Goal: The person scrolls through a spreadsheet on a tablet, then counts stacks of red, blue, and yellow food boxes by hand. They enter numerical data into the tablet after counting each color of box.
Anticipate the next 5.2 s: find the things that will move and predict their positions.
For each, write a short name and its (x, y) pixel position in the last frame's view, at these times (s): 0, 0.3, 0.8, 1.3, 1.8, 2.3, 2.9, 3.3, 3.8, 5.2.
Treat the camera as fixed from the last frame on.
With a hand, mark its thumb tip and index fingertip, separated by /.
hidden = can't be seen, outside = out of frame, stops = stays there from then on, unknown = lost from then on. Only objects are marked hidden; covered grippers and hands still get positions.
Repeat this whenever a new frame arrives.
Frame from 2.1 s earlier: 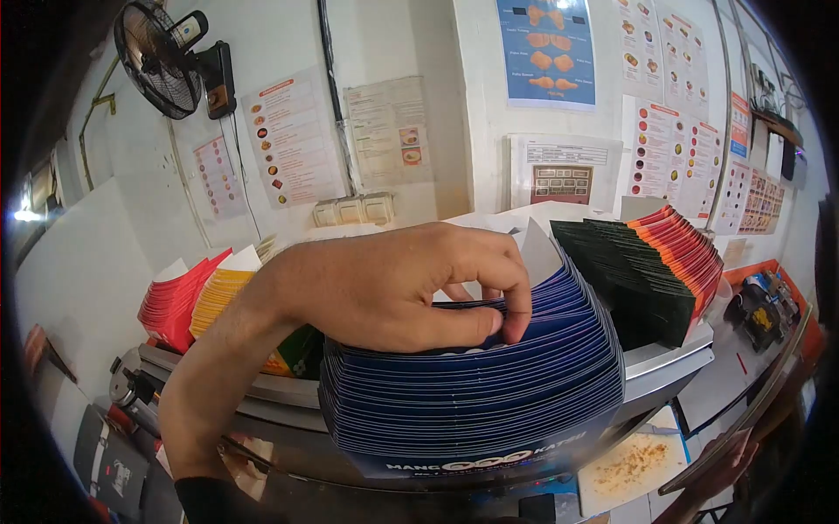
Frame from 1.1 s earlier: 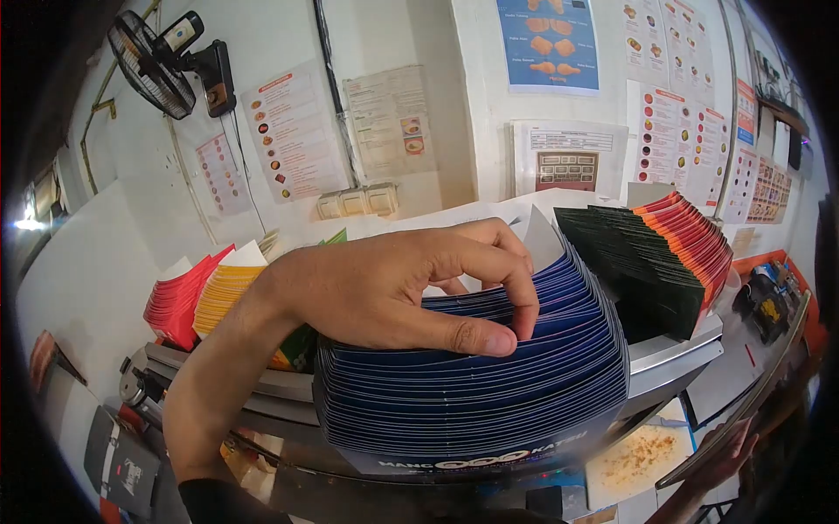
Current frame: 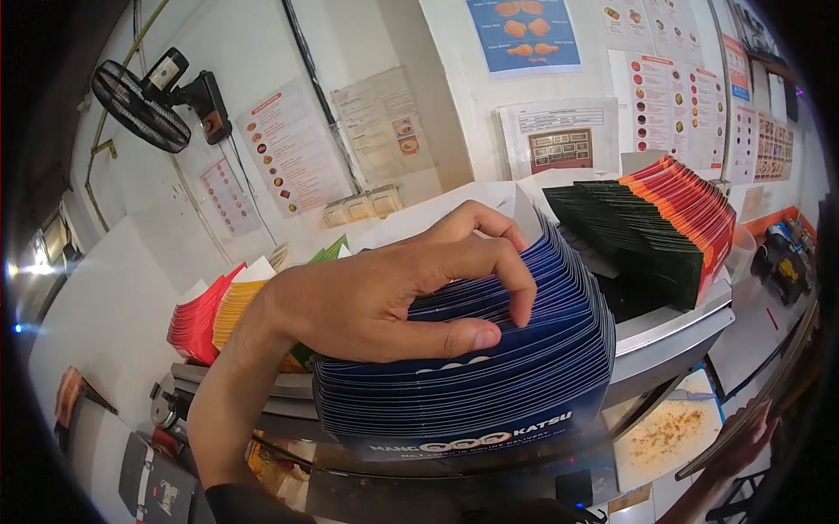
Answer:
tablet with yellowish case: (760, 393) (759, 396) (760, 397) (761, 398) (762, 401) (762, 414) (761, 436) (757, 437) (755, 431) (749, 412)
left hand: (497, 349)/(507, 337) (500, 365)/(504, 344) (501, 371)/(506, 351) (505, 374)/(516, 358) (499, 381)/(507, 365) (503, 395)/(511, 371) (502, 407)/(513, 386) (501, 426)/(502, 395) (506, 423)/(508, 400) (585, 473)/(571, 422)
right hand: (769, 425)/(769, 400) (764, 428)/(767, 405) (767, 427)/(769, 406) (769, 427)/(770, 408) (764, 433)/(770, 412) (766, 445)/(765, 417) unknown

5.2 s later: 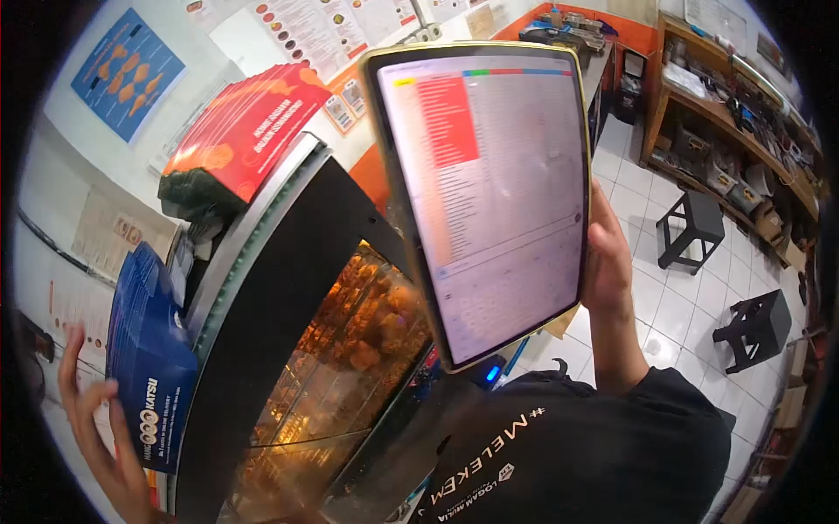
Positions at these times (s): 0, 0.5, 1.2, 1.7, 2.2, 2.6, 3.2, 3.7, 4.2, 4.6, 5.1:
tablet with yellowish case: (488, 203) (457, 262) (506, 263) (506, 281) (442, 337) (375, 385) (290, 518) outside (307, 521) (307, 502) (323, 455)
left hand: (128, 426)/(114, 400) (477, 347)/(376, 303) (503, 352)/(429, 298) (504, 372)/(425, 319) (359, 507)/(297, 446) unknown
right hand: (591, 231)/(567, 171) (546, 289)/(535, 215) (584, 292)/(568, 223) (584, 288)/(570, 241) (521, 356)/(493, 290) (447, 434)/(418, 374) outside/(373, 515) outside outside/(400, 513) outside/(410, 494) (386, 522)/(408, 469)

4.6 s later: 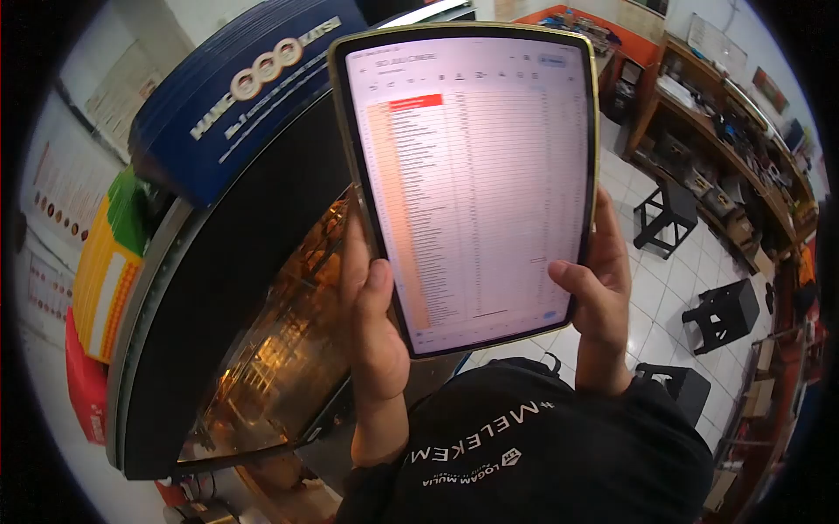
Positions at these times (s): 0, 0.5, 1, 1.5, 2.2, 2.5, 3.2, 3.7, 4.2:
tablet with yellowish case: (472, 186) (468, 167) (457, 147) (470, 151) (479, 157) (486, 157) (527, 155) (550, 156) (550, 168)
right hand: (557, 267)/(576, 172) (547, 234)/(566, 154) (541, 220)/(559, 145) (552, 226)/(567, 151) (534, 289)/(571, 155) (540, 282)/(576, 156) (594, 253)/(604, 159) (610, 226)/(617, 161) (626, 196)/(598, 160)

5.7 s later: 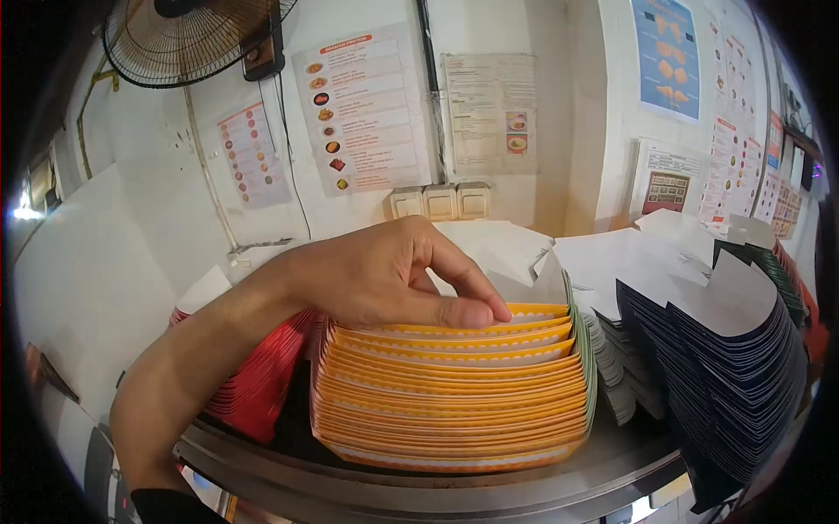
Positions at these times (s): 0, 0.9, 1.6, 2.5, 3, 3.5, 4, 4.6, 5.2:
left hand: (481, 320)/(497, 311) (478, 329)/(497, 328) (505, 364)/(515, 355) (511, 380)/(524, 371) (518, 382)/(522, 373) (515, 391)/(521, 381) (514, 403)/(515, 392) (514, 403)/(515, 395) (517, 414)/(519, 399)

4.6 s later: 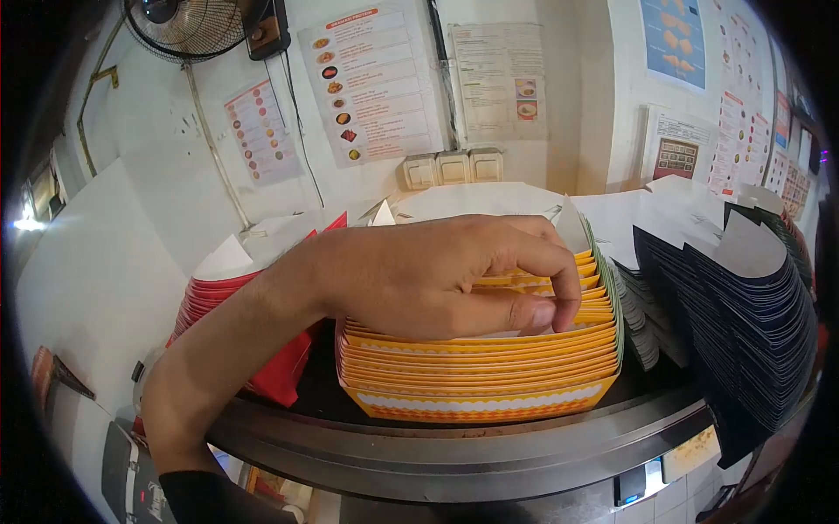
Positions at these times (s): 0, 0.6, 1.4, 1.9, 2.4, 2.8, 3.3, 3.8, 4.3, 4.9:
left hand: (549, 333)/(547, 328) (554, 344)/(552, 332) (549, 359)/(552, 345) (542, 373)/(553, 354) (539, 383)/(552, 363) (539, 383)/(554, 365) (544, 383)/(551, 365) (621, 465)/(654, 397) unknown

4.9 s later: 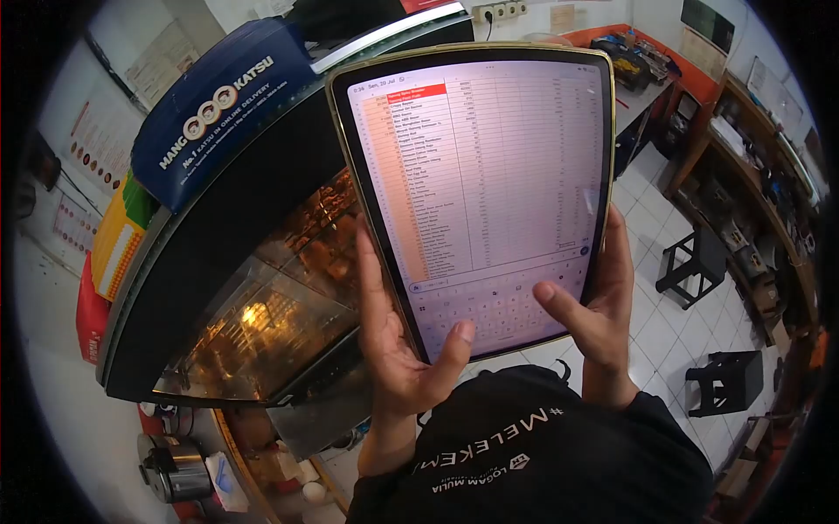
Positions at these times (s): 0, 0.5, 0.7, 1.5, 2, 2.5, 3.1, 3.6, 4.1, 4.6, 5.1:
tablet with yellowish case: (480, 200) (525, 178) (527, 179) (431, 205) (270, 313) (175, 404) (160, 414) (149, 409) (144, 411) (143, 416) (143, 420)
left hand: (467, 324)/(361, 222) (503, 289)/(410, 187) (503, 282)/(415, 183) (404, 334)/(311, 248) (260, 417)/(205, 335) (172, 462)/(160, 403) (162, 456)/(150, 408) (151, 448)/(145, 405) (143, 451)/(142, 406) (143, 457)/(139, 414) (148, 461)/(139, 421)
right hand: (539, 286)/(585, 188) (595, 261)/(612, 183) (611, 254)/(611, 186) (532, 273)/(537, 187) (370, 385)/(385, 277) (234, 454)/(228, 393) (206, 464)/(192, 415) (184, 449)/(170, 404) (183, 457)/(165, 401) (193, 463)/(159, 400) (177, 453)/(159, 410)

